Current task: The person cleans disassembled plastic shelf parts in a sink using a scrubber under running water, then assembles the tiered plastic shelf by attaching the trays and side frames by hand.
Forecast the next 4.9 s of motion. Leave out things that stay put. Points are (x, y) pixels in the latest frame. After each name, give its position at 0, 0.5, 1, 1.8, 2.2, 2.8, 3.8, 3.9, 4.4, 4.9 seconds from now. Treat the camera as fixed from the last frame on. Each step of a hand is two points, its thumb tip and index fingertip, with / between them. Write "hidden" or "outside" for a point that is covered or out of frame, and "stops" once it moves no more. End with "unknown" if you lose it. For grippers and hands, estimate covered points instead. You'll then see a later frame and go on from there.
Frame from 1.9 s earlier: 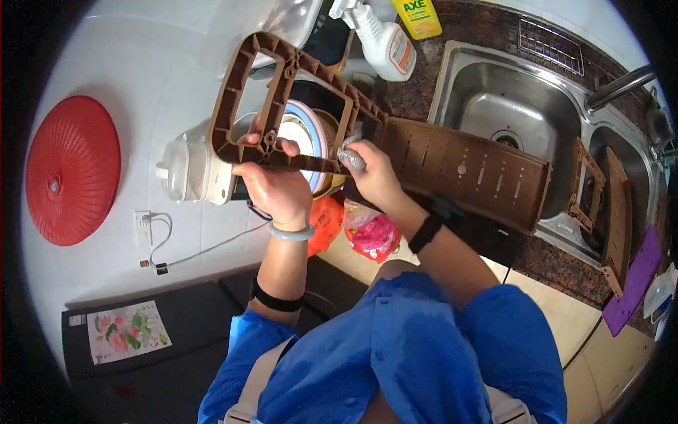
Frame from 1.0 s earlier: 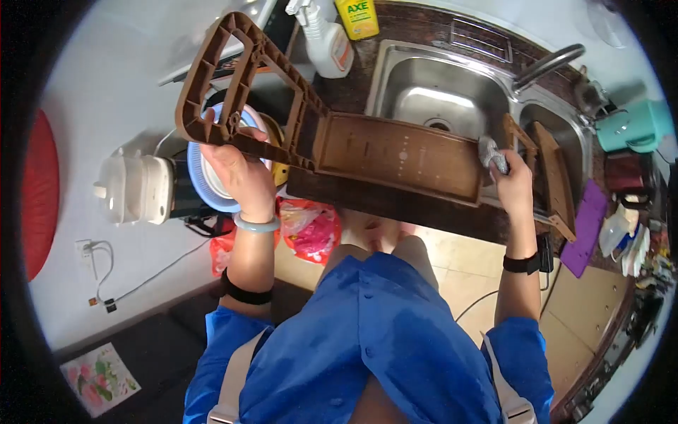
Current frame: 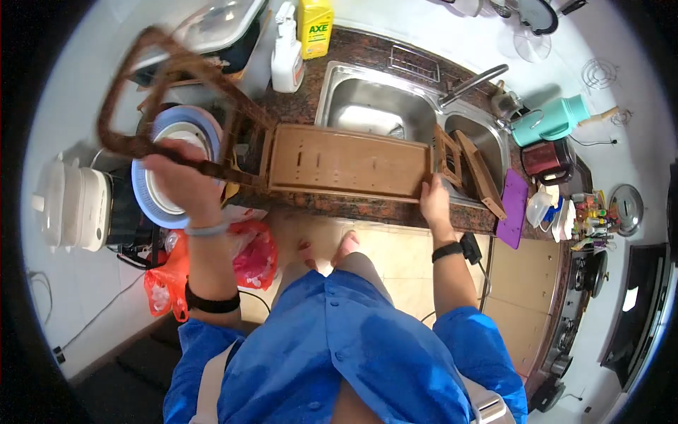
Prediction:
brown plastic shelf side frame: (191, 111) (373, 52) (413, 122) (369, 112) (372, 121) (439, 133) (422, 88) (415, 89) (386, 115) (389, 134)
brown perforated shelf tray: (350, 162) (426, 165) (399, 154) stops
left hand: (142, 159)/(175, 143) (314, 38)/(342, 45) (351, 116)/(373, 115) (327, 95)/(344, 97) (304, 109)/(324, 108) (376, 119)/(388, 123) (405, 100)/(409, 100) (399, 101)/(402, 100) (367, 117)/(368, 117) (364, 129)/(368, 133)
right hand: (425, 184)/(431, 176) (488, 180)/(490, 182) (466, 77)/(460, 80) (421, 107)/(422, 110) (414, 116)/(415, 123) (480, 120)/(484, 127) (465, 113)/(465, 113) (457, 114)/(457, 113) (401, 104)/(405, 89) (413, 114)/(410, 109)

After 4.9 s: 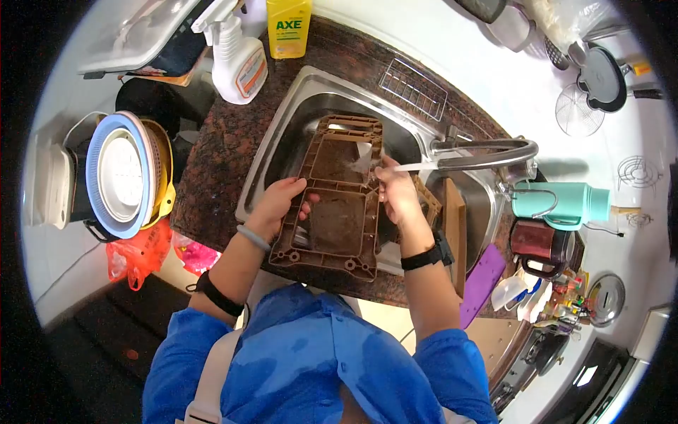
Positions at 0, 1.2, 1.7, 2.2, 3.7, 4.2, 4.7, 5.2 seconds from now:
brown plastic shelf side frame: (337, 191) (391, 136) (422, 122) (381, 83) (255, 211) (255, 209) (261, 213) (261, 213)
brown plastic shelf side frame: (427, 201) (427, 201) (427, 201) (427, 201) (424, 214) (404, 186) (415, 218) (421, 223)
brown perforated shelf tray: (339, 214) (339, 214) (339, 214) (349, 201) (275, 229) stops
left hand: (303, 179)/(311, 184) (382, 147)/(374, 132) (425, 157)/(410, 130) (332, 161)/(331, 133) (224, 246)/(232, 225) (226, 253)/(234, 227) (382, 187)/(368, 164) (388, 164)/(389, 162)
right hand: (377, 170)/(381, 156) (390, 169)/(393, 155) (389, 200)/(405, 174) (336, 263)/(335, 239) (424, 252)/(442, 236) (394, 204)/(404, 186) (389, 225)/(403, 208) (395, 242)/(409, 218)

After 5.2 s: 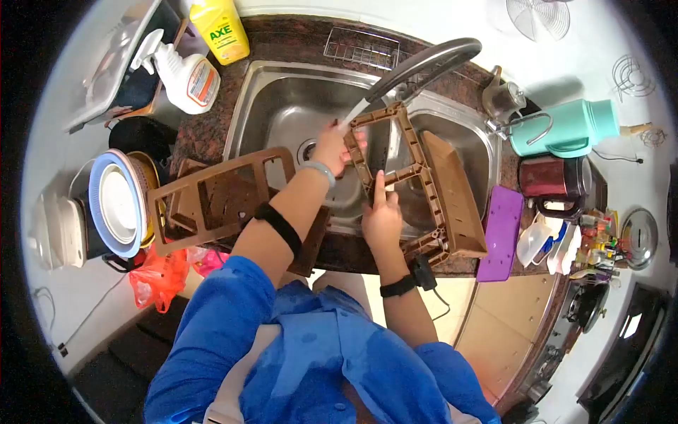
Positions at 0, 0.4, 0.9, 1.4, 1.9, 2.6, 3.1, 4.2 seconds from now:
brown plastic shelf side frame: (400, 178) (382, 160) (339, 109) (268, 75) (288, 92) (418, 156) (424, 173) (421, 181)
left hand: (346, 125)/(349, 124) (338, 113)/(341, 110) (272, 74)/(276, 80) (184, 64)/(192, 68) (198, 82)/(207, 81) (332, 123)/(336, 116) (348, 141)/(344, 133) (349, 127)/(351, 123)
right hand: (374, 203)/(381, 174) (353, 187)/(353, 160) (318, 157)/(303, 126) (317, 146)/(318, 123) (377, 139)/(373, 135) (491, 223)/(491, 213) (507, 226)/(506, 217) (507, 224)/(503, 221)

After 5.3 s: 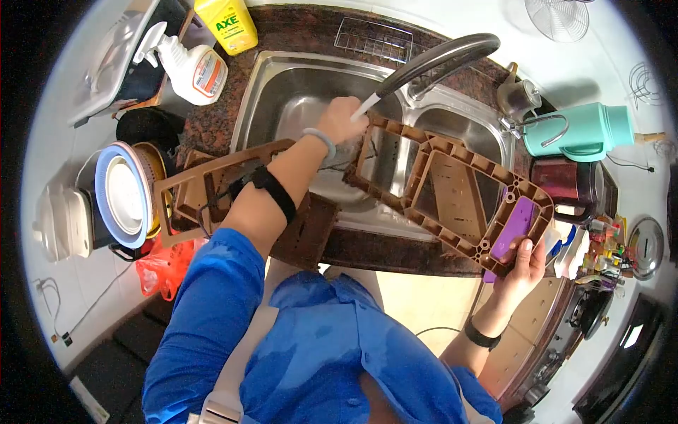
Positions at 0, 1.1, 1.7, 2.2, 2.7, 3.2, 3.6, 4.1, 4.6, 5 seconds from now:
brown plastic shelf side frame: (440, 189) (231, 54) (222, 83) (219, 79) (201, 98) (198, 99) (193, 91) (197, 98) (194, 95) (200, 89)
gray scrubbing cloth: (366, 148) (366, 148) (366, 148) (343, 139) hidden hidden hidden (289, 132) (322, 124) (360, 118)
curved metal faucet: (440, 56) (440, 56) (374, 63) (422, 68) stops
left hand: (366, 118)/(357, 113) (141, 60)/(125, 66) (150, 115)/(148, 117) (146, 118)/(149, 123) (127, 144)/(134, 143) (123, 149)/(130, 147) (118, 142)/(125, 144) (118, 156)/(129, 153) (120, 159)/(131, 159) (123, 153)/(125, 148)
right hand: (527, 240)/(529, 228) (410, 89)/(406, 93) (459, 64)/(444, 58) (332, 163)/(333, 156) (278, 182)/(273, 177) (273, 144)/(273, 140) (273, 165)/(270, 162) (274, 137)/(273, 133) (296, 166)/(297, 166) (367, 108)/(368, 103)

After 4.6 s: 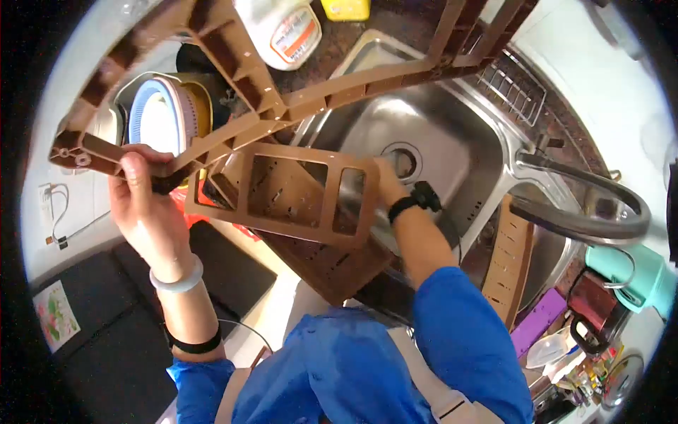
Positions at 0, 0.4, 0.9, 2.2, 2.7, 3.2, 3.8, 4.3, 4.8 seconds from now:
brown plastic shelf side frame: (260, 74) (292, 58) (302, 64) (294, 93) (286, 68) (325, 125) (273, 195) (375, 362) hidden
gray scrubbing cloth: (411, 146) (459, 167) (449, 176) (428, 145) (481, 144) (453, 160) stops
curved metal faucet: (588, 225) (588, 225) (598, 210) (586, 207) (586, 207) (579, 133) (599, 208) stops
left hand: (128, 155)/(147, 151) (126, 160)/(133, 146) (138, 173)/(146, 162) (134, 190)/(148, 183) (140, 178)/(147, 159) (179, 187)/(190, 178) (165, 186)/(178, 193) (243, 162)/(263, 179) (494, 165)/(487, 179)
right hand: (360, 171)/(362, 171) (470, 157)/(472, 151) (578, 147)/(574, 148) (405, 168)/(408, 161) (480, 169)/(482, 162) (559, 131)/(552, 127) (447, 156)/(433, 150) (531, 244)/(510, 237) (581, 355)/(581, 343)

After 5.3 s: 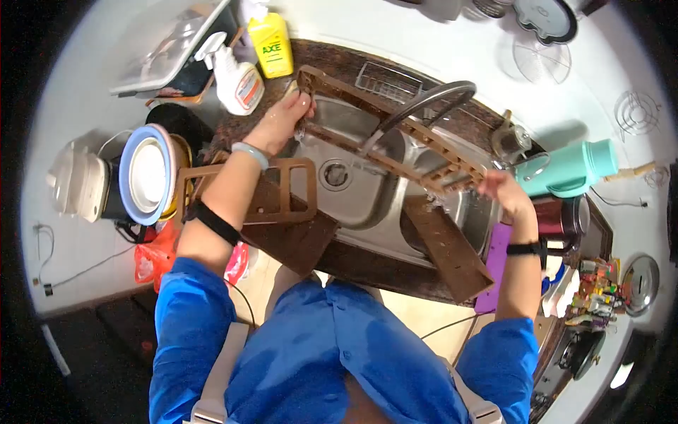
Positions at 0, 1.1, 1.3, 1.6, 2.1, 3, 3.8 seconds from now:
brown plastic shelf side frame: (254, 192) (254, 192) (254, 192) (249, 192) (243, 133) (182, 140) (203, 130)
brown plastic shelf side frame: (390, 136) (208, 206) (177, 242) (272, 296) (202, 372) stops
brown perforated shelf tray: (273, 220) (273, 220) (273, 220) (273, 220) (273, 220) (327, 258) (341, 260)
left hand: (308, 97)/(313, 106) (246, 146)/(259, 158) (258, 165)/(261, 148) (232, 235)/(232, 213) (174, 201)/(180, 183) (164, 203)/(160, 187) (180, 208)/(176, 193)
right hand: (484, 186)/(479, 180) (429, 172)/(433, 162) (436, 202)/(437, 205) (445, 287)/(439, 282) (385, 279)/(383, 276) (371, 322)/(374, 321) (372, 321)/(386, 327)

